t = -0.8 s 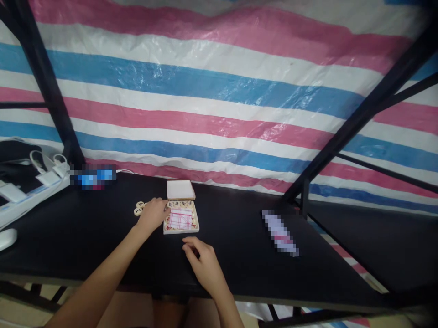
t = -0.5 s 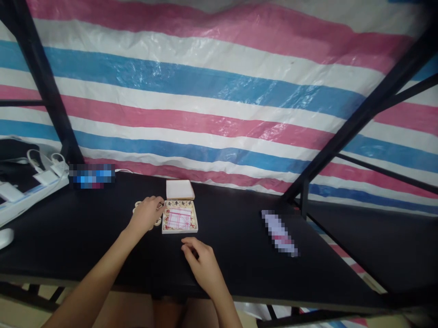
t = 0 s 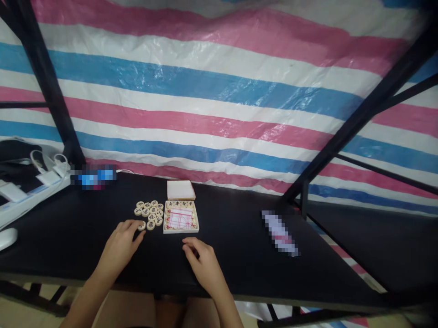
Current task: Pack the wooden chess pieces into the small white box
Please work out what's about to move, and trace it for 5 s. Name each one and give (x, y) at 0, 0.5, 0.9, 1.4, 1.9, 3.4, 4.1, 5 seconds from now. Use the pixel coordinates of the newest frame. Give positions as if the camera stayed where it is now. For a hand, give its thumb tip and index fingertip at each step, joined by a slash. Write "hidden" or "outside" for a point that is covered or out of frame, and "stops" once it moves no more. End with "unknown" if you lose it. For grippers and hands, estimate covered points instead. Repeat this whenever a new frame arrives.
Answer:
round wooden chess piece with black character: (142, 226) (179, 246) (180, 246) (181, 244) (183, 242) (179, 245) (180, 246) (187, 232)
left hand: (142, 231)/(144, 226) (178, 251)/(182, 246) (176, 250)/(183, 244) (178, 248)/(185, 242) (178, 244)/(183, 241) (177, 250)/(184, 240) (177, 250)/(181, 247) (176, 245)/(182, 237)
right hand: (187, 246)/(181, 244) (184, 247)/(179, 244) (184, 247)/(181, 248) (185, 245)/(182, 245) (186, 246)/(182, 243) (184, 250)/(181, 246) (186, 252)/(181, 246) (190, 235)/(187, 228)

